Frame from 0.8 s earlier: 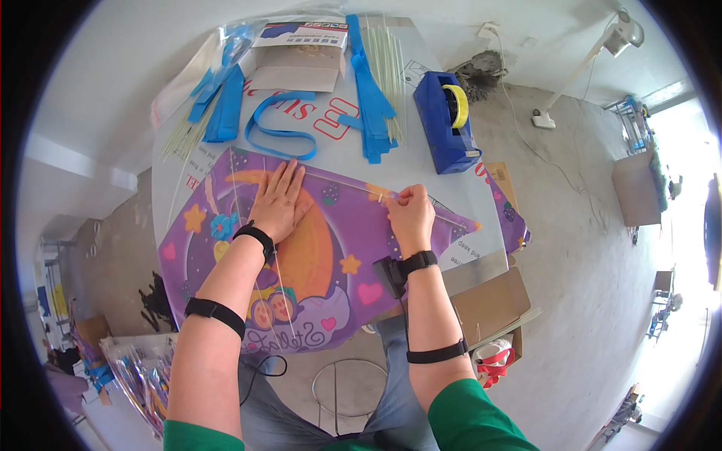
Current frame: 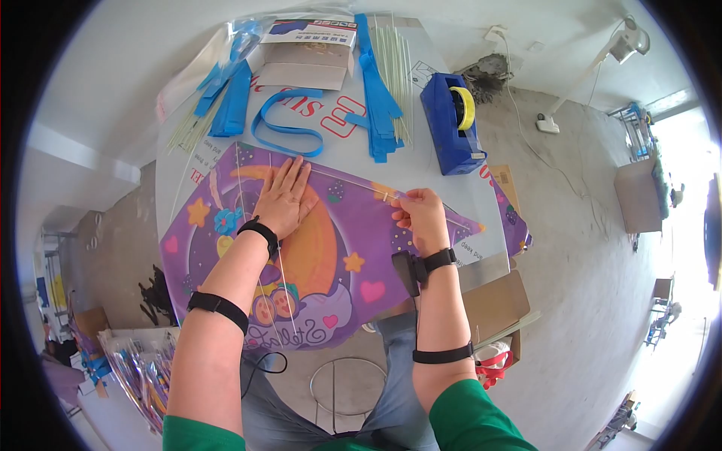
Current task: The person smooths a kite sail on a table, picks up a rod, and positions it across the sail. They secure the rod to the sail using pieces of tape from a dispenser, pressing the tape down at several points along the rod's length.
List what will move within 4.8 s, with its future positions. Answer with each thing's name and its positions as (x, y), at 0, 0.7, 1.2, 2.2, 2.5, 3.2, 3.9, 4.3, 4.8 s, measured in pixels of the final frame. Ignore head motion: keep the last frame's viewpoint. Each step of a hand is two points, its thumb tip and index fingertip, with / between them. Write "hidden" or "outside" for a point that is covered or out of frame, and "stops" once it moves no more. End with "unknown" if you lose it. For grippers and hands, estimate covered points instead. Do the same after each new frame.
thin pale kite rod: (386, 194) (395, 197) (399, 202) (402, 201) (403, 201) (406, 200) (410, 200) (421, 206) (436, 201)
right hand: (403, 200)/(407, 195) (411, 201)/(409, 196) (410, 199)/(410, 197) (415, 203)/(411, 197) (425, 205)/(420, 199) (435, 202)/(433, 203) (440, 202)/(437, 201) (462, 198)/(459, 194) (470, 201)/(468, 196)

